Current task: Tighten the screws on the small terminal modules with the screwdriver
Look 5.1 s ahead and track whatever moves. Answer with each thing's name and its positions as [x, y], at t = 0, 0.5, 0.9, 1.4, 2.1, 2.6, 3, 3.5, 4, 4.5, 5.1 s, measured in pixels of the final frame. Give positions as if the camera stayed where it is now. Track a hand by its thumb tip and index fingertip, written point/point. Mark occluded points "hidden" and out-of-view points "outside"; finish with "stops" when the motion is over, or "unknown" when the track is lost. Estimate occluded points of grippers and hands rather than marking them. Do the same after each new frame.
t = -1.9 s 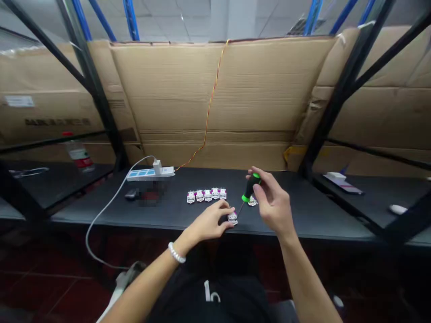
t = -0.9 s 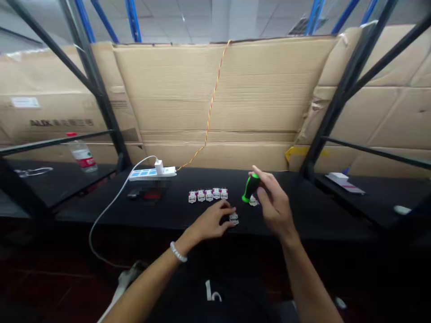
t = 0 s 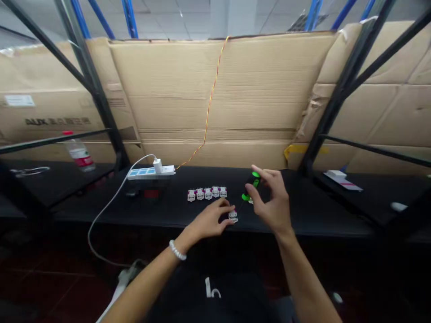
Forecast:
left hand: [234, 222]/[239, 211] [235, 222]/[239, 211] [235, 222]/[239, 211] [234, 223]/[239, 211] [234, 223]/[239, 211] [231, 216]/[228, 214] [225, 206]/[224, 211] [235, 221]/[238, 217] stops

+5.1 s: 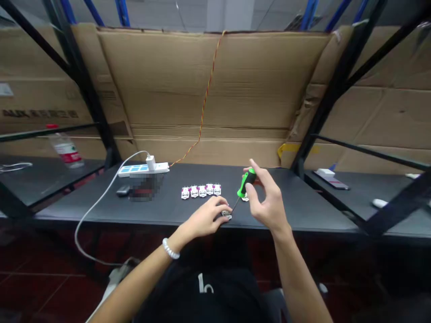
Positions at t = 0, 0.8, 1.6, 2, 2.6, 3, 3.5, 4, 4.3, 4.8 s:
green and black screwdriver: [244, 188] [243, 187] [245, 190] [254, 186] [262, 185] [273, 183] [278, 183] [280, 182] stops
left hand: [229, 219]/[233, 215] [229, 218]/[233, 215] [229, 218]/[233, 215] [228, 216]/[229, 219] [225, 212]/[228, 214] [236, 202]/[233, 206] [236, 195]/[235, 198] [235, 192]/[236, 194] [234, 195]/[235, 195] [233, 191]/[235, 193]
right hand: [247, 184]/[246, 161] [245, 184]/[246, 161] [246, 183]/[247, 161] [256, 181]/[260, 158] [265, 179]/[270, 157] [275, 178]/[280, 155] [280, 176]/[286, 156] [283, 176]/[287, 157] [284, 176]/[287, 157] [284, 174]/[291, 155]

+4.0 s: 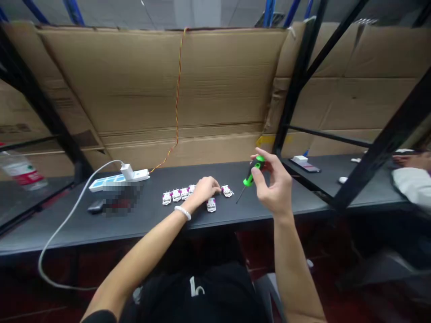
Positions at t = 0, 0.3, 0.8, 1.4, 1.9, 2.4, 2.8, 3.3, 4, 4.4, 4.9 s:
green and black screwdriver: [251, 175] [252, 176] [253, 174] [226, 179] [219, 182] [217, 184] stops
left hand: [218, 191]/[220, 192] [218, 193]/[219, 193] [216, 189]/[219, 191] [211, 215]/[215, 201] [212, 214]/[216, 205] stops
right hand: [253, 169]/[254, 150] [254, 169]/[254, 150] [253, 168]/[257, 149] [224, 172]/[228, 158] [216, 177]/[220, 162] [213, 179]/[218, 164] [215, 180]/[214, 165] [219, 177]/[212, 165] [218, 176]/[216, 162] [218, 177]/[216, 160] [215, 179]/[215, 161]

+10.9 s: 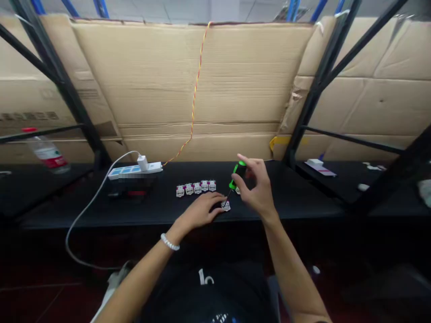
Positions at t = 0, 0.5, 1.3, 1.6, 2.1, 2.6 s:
green and black screwdriver: [236, 179] [235, 179] [240, 177] [251, 171] [253, 170] [254, 168]
left hand: [225, 209]/[229, 202] [224, 209]/[229, 202] [224, 209]/[229, 202] [226, 207]/[227, 201] [231, 202]/[239, 195] [229, 199]/[235, 194]
right hand: [236, 175]/[237, 155] [239, 174]/[237, 154] [241, 172]/[244, 152] [251, 164]/[258, 153] [253, 162]/[261, 153] [254, 161]/[262, 153]

